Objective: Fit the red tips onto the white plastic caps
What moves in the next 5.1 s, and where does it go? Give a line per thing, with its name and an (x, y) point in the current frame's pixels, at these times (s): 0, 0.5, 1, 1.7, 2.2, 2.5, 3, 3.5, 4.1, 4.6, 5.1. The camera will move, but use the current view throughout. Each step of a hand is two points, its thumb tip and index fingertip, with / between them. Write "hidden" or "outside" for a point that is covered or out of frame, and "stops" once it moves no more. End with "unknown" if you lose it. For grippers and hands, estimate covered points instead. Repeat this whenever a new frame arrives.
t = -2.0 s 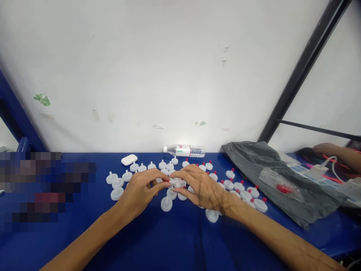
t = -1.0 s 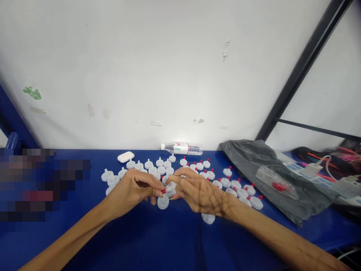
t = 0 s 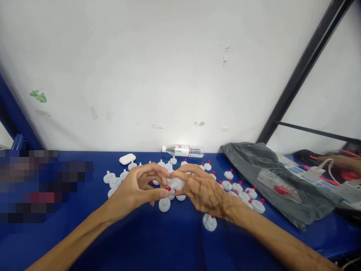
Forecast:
white plastic cap: (176, 184) (167, 195) (167, 191) (179, 159) hidden hidden hidden hidden hidden hidden hidden
small red tip: (169, 189) (167, 200) hidden hidden hidden hidden hidden hidden hidden hidden hidden
white plastic cap: (173, 161) (173, 161) (173, 161) (173, 161) (173, 161) (176, 158) (180, 154) (168, 166) (162, 164) (157, 175) (162, 172)
small red tip: hidden hidden hidden hidden hidden hidden hidden hidden (156, 168) (155, 172) (154, 177)
left hand: (170, 191)/(169, 179) (177, 209)/(181, 204) (178, 204)/(181, 193) (130, 160)/(119, 140) (138, 166)/(140, 165) (144, 179)/(145, 183) (144, 184)/(145, 190) (151, 167)/(156, 167) (156, 169)/(157, 167) unknown
right hand: (180, 189)/(173, 190) (169, 202)/(170, 197) (170, 198)/(168, 199) (175, 158)/(177, 159) (173, 159)/(176, 163) unknown

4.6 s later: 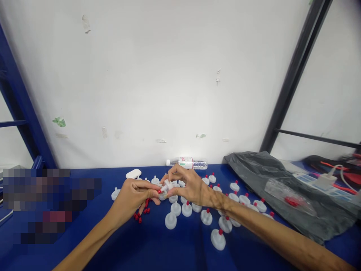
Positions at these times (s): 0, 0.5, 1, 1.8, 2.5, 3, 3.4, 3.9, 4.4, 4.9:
white plastic cap: (165, 190) (167, 188) (196, 164) (198, 175) hidden hidden hidden hidden hidden hidden
small red tip: (162, 187) (161, 192) (190, 163) (198, 168) hidden hidden hidden hidden hidden hidden
white plastic cap: (176, 188) (176, 188) (176, 188) (176, 188) (175, 188) (178, 180) (172, 188) (173, 184) (169, 183) (166, 185)
small red tip: hidden hidden hidden hidden hidden (158, 187) (163, 187) (165, 185) (163, 183) (168, 178)
right hand: (165, 196)/(171, 181) (166, 193)/(165, 184) (190, 166)/(191, 163) (194, 171)/(195, 168) (176, 188)/(177, 185) (174, 183)/(173, 181) (168, 191)/(167, 187) (168, 188)/(167, 185) (166, 196)/(164, 181) (163, 193)/(159, 178)

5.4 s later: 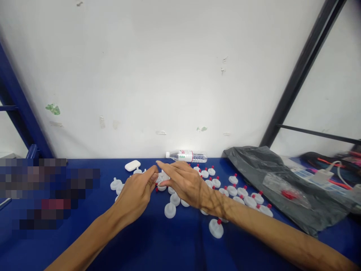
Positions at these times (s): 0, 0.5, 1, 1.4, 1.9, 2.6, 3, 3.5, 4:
white plastic cap: (164, 178) (183, 164) (178, 178) (177, 181) hidden hidden hidden hidden hidden
small red tip: (173, 166) (178, 162) (176, 173) hidden hidden hidden hidden hidden hidden
white plastic cap: (172, 188) (172, 188) (172, 188) (172, 188) (174, 179) (171, 177) (170, 178) (167, 184) hidden
small red tip: hidden hidden hidden hidden hidden (165, 182) (163, 181) (159, 189) (161, 190)
left hand: (157, 172)/(154, 186) (155, 186)/(155, 187) (154, 188)/(156, 190) (156, 187)/(157, 189) (160, 180)/(164, 178) (163, 181)/(166, 182) (163, 181)/(163, 186) (159, 190)/(157, 196) (162, 190)/(158, 198)
right hand: (162, 184)/(157, 164) (175, 167)/(177, 165) (175, 178)/(176, 177) (172, 181)/(173, 178) (172, 180)/(171, 178) (171, 184)/(162, 171) (172, 183)/(161, 171) (175, 189)/(159, 181) unknown

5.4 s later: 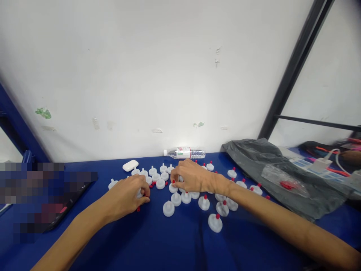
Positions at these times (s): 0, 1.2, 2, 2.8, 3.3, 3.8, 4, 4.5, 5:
white plastic cap: (176, 199) (177, 181) (168, 177) hidden hidden (174, 177) (175, 184) (177, 198) (177, 198)
small red tip: hidden (159, 180) (161, 177) hidden hidden (168, 178) (169, 186) (173, 189) (177, 192)
white plastic cap: (169, 209) (169, 209) (169, 209) (169, 209) (169, 209) (169, 209) (169, 209) (169, 209) (166, 197)
left hand: (148, 196)/(147, 199) (160, 181)/(163, 183) (158, 178)/(161, 178) (159, 190)/(160, 189) (155, 186)/(156, 193) (150, 186)/(151, 191) (148, 191)/(147, 196) (150, 188)/(151, 193) (158, 182)/(163, 181)
right hand: (173, 184)/(173, 183) (173, 186)/(172, 185) (164, 190)/(160, 174) (172, 185)/(151, 185) (170, 187)/(148, 190) (169, 183)/(168, 180) (168, 194)/(169, 188) (173, 201)/(171, 192) (168, 206)/(166, 192)

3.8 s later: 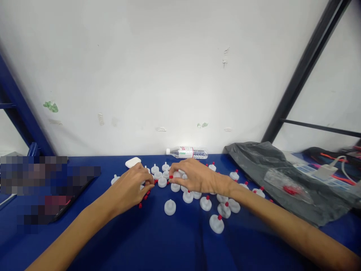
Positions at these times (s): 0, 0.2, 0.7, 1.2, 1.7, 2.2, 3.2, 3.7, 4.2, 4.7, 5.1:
white plastic cap: (177, 176) (178, 183) (179, 197) stops
small red tip: (171, 177) (172, 185) (176, 188) (180, 191) stops
white plastic cap: (170, 207) (170, 207) (170, 207) (169, 195) (173, 182) (169, 177) (171, 182) (166, 184) (194, 150) (204, 158) (203, 163)
small red tip: hidden hidden hidden hidden hidden (163, 181) (166, 190) (161, 187) (188, 149) (202, 151) (203, 154)
left hand: (153, 184)/(153, 189) (150, 189)/(149, 194) (152, 186)/(153, 191) (161, 180)/(166, 180) (161, 182)/(167, 183) (161, 182)/(164, 183) (156, 187)/(166, 189) (157, 184)/(163, 185) (156, 176)/(156, 179) (153, 181)/(153, 186) (155, 182)/(156, 186)
right hand: (171, 182)/(171, 179) (171, 193)/(172, 187) (175, 200)/(174, 191) (170, 204)/(168, 191) (172, 189)/(171, 179) (168, 182)/(161, 176) (169, 187)/(159, 181) (167, 188)/(155, 185) (190, 153)/(187, 151) (199, 156)/(200, 153) (196, 155)/(198, 153)

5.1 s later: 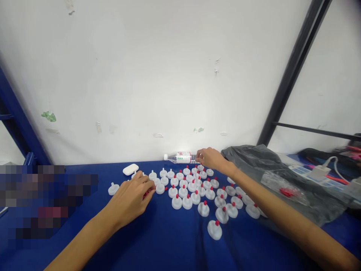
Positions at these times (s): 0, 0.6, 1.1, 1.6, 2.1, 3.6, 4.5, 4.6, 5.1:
white plastic cap: (170, 175) (171, 174) (174, 168) (174, 170) (170, 179) (166, 181) (192, 152) (197, 151) (217, 162)
small red tip: hidden hidden hidden (167, 187) (163, 179) (157, 182) (186, 151) (192, 148) hidden
left hand: (153, 188)/(154, 192) (163, 191)/(167, 187) (166, 191)/(169, 190) (166, 189)/(169, 188) (163, 179)/(165, 179) (151, 189)/(152, 196) (150, 179)/(152, 181) stops
right hand: (194, 159)/(196, 157) (173, 178)/(167, 174) (172, 169)/(168, 172) (173, 172)/(168, 171) (170, 187)/(162, 174) (165, 188)/(174, 189) (189, 152)/(185, 151) (196, 152)/(192, 149) (211, 159)/(213, 153)

